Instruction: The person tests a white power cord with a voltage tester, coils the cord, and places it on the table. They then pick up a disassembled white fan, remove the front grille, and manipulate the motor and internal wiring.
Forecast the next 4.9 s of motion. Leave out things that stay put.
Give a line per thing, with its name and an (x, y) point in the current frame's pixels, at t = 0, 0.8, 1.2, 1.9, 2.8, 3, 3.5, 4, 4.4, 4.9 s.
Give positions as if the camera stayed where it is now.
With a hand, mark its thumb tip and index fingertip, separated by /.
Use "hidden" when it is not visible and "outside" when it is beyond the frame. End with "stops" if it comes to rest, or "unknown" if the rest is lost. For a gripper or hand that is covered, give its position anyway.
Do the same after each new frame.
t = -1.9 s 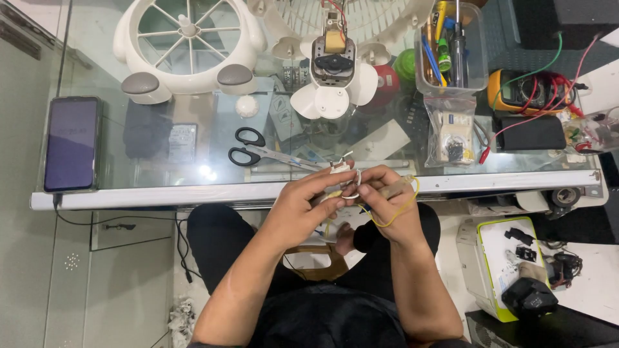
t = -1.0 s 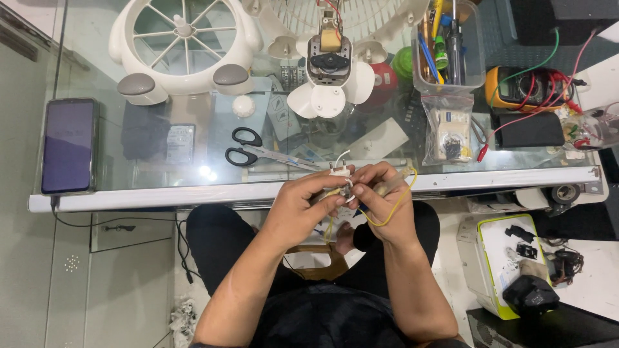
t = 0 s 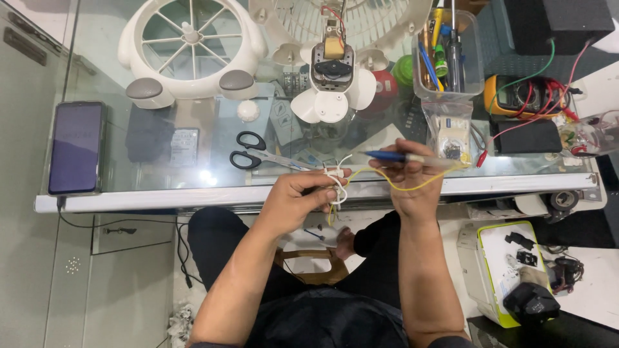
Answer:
white power cord with plug: (336, 180) (341, 172) (340, 169) (340, 170) (340, 170) (340, 174) (355, 181) (355, 180) (355, 181) (322, 219)
blue-grip voltage tester pen with yellow wire: (408, 159) (397, 154) (394, 151) (392, 151) (392, 151) (399, 145) (401, 153) (395, 152) (395, 152) (396, 146)
left hand: (338, 194)/(342, 181) (345, 186)/(348, 173) (343, 185)/(347, 171) (343, 184)/(346, 171) (343, 184)/(348, 172) (341, 189)/(348, 177) (356, 196)/(360, 186) (355, 196)/(359, 185) (355, 194)/(361, 185) (323, 234)/(333, 225)
right hand: (418, 163)/(401, 143) (400, 157)/(388, 150) (395, 154)/(383, 147) (393, 155)/(382, 149) (393, 154)/(383, 148) (404, 147)/(392, 139) (410, 154)/(393, 151) (402, 154)/(388, 151) (401, 154)/(386, 150) (388, 146)/(388, 139)

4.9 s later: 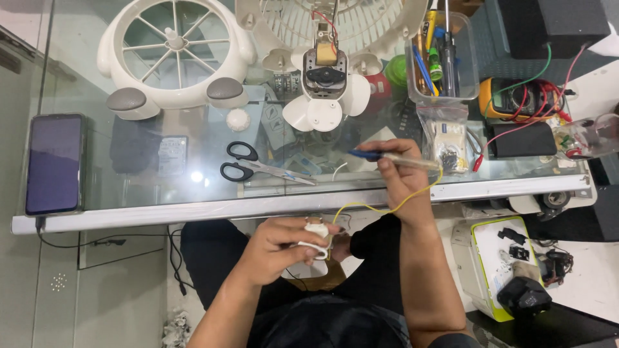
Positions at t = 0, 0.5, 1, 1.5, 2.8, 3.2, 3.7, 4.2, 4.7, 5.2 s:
white power cord with plug: (316, 236) (289, 240) (305, 216) (327, 198) (402, 191) (392, 184) (354, 202) (382, 223) (395, 280) (366, 270)
blue-grip voltage tester pen with yellow wire: (390, 158) (380, 152) (371, 155) (377, 168) stops
white tester probe pen with yellow wire: hidden hidden hidden hidden (223, 293) (332, 271) (334, 255) (371, 245) (383, 146) (390, 157)
left hand: (318, 252)/(328, 242) (293, 259)/(298, 247) (310, 230)/(313, 215) (329, 204)/(328, 187) (182, 303)/(169, 285) (328, 277)/(320, 272) (344, 265)/(347, 252) (346, 210)/(373, 199) (348, 149)/(351, 138) (353, 167)/(350, 145)
right hand: (382, 157)/(381, 149) (388, 152)/(389, 141) (378, 150)/(381, 125) (333, 222)/(336, 224) (394, 197)/(390, 196) (388, 193)/(378, 190) (353, 218)/(334, 217) (381, 230)/(365, 231) (393, 286)/(382, 282) (372, 279)/(360, 277)

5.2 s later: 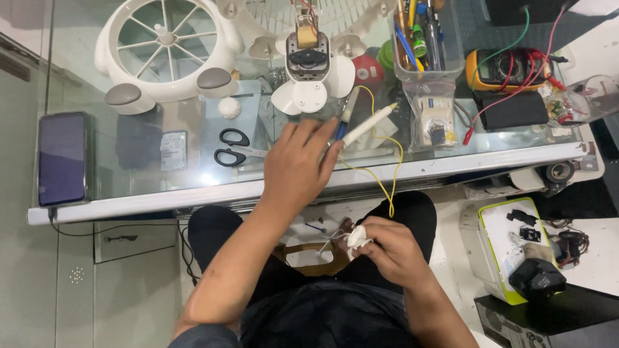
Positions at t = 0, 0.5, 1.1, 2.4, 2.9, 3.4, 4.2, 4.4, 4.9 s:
white power cord with plug: (355, 240) (331, 177) (387, 252) (354, 162) (363, 144) (338, 214) (336, 257) (421, 212) (307, 240)
left hand: (338, 143)/(335, 121) (309, 216)/(318, 210) (287, 198)/(294, 183) (327, 227)/(335, 206) (320, 215)/(334, 182) (289, 198)/(304, 189) (306, 229)/(319, 221) (322, 221)/(337, 206) (276, 211)/(284, 203)
right hand: (360, 247)/(351, 248) (326, 194)/(318, 197) (376, 265)/(367, 265) (357, 158)/(329, 153) (382, 150)/(369, 165) (365, 214)/(359, 239) (356, 270)/(361, 278) (483, 216)/(448, 239) (322, 269)/(307, 273)

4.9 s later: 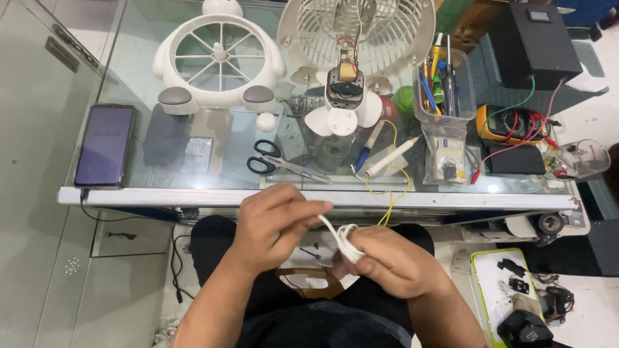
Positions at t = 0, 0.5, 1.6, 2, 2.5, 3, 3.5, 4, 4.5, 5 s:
white power cord with plug: (346, 242) (385, 175) (368, 210) (378, 194) (366, 177) (361, 182) (355, 206) (378, 205) (365, 195) (351, 181)
left hand: (319, 214)/(330, 206) (346, 224)/(349, 221) (351, 182)/(362, 180) (364, 201)/(363, 179) (359, 186)/(357, 186) (353, 181)/(347, 196) (311, 135)/(318, 146) (297, 160)/(300, 158) (350, 169)/(347, 180) (368, 210)/(361, 196)
right hand: (364, 265)/(338, 274) (374, 191)/(362, 189) (381, 223)/(373, 231) (408, 185)/(403, 207) (398, 176)/(375, 170) (376, 183)/(365, 185) (360, 194)/(351, 202) (391, 191)/(380, 195) (386, 181)/(375, 185) (362, 174)/(367, 166)

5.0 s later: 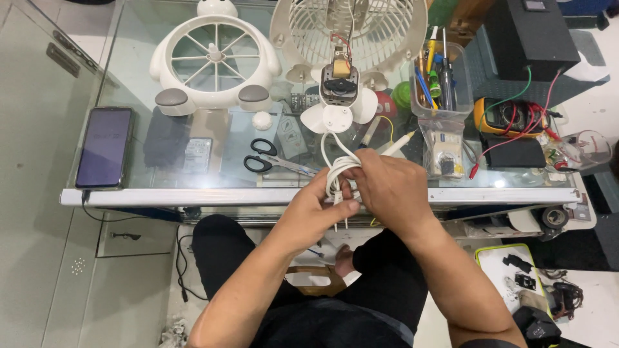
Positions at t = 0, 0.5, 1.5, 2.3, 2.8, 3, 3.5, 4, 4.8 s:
white power cord with plug: (342, 174) (368, 172) (339, 210) (354, 176) (352, 202) (354, 196) (342, 208) (340, 197) (303, 183)
left hand: (360, 203)/(354, 189) (268, 198)/(275, 188) (326, 213)/(340, 206) (342, 226)/(349, 201) (330, 212)/(339, 208) (329, 233)/(319, 192) (341, 217)/(346, 200) (324, 200)/(327, 186) (306, 190)/(296, 167)
right hand: (353, 167)/(359, 159) (378, 158)/(378, 150) (351, 193)/(348, 182) (368, 166)/(371, 157) (360, 180)/(351, 186) (364, 177)/(355, 163) (356, 181)/(332, 179) (326, 226)/(327, 170) (319, 193)/(322, 153)

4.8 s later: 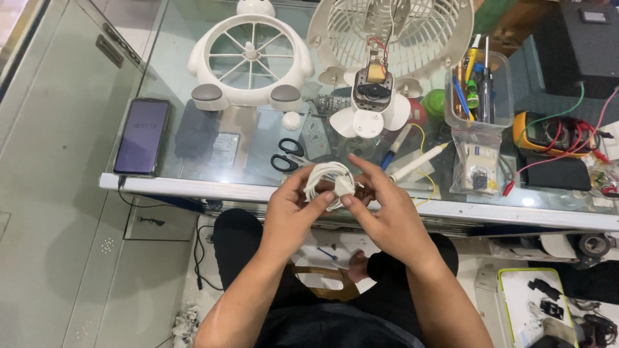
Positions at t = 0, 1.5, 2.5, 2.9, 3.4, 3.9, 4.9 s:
white power cord with plug: (330, 186) (240, 131) stops
blue-grip voltage tester pen with yellow wire: (396, 146) (399, 149) (564, 51) (528, 65) (493, 79) stops
white tester probe pen with yellow wire: (419, 162) (419, 156) (546, 63) (513, 78) (483, 91) stops
left hand: (333, 194)/(325, 169) (324, 172)/(326, 166) stops
right hand: (347, 198)/(354, 157) (415, 166)/(393, 150) (552, 47)/(571, 41) (477, 80)/(500, 71) (474, 170)/(485, 149) (493, 186)/(497, 164) (365, 171)/(360, 163)

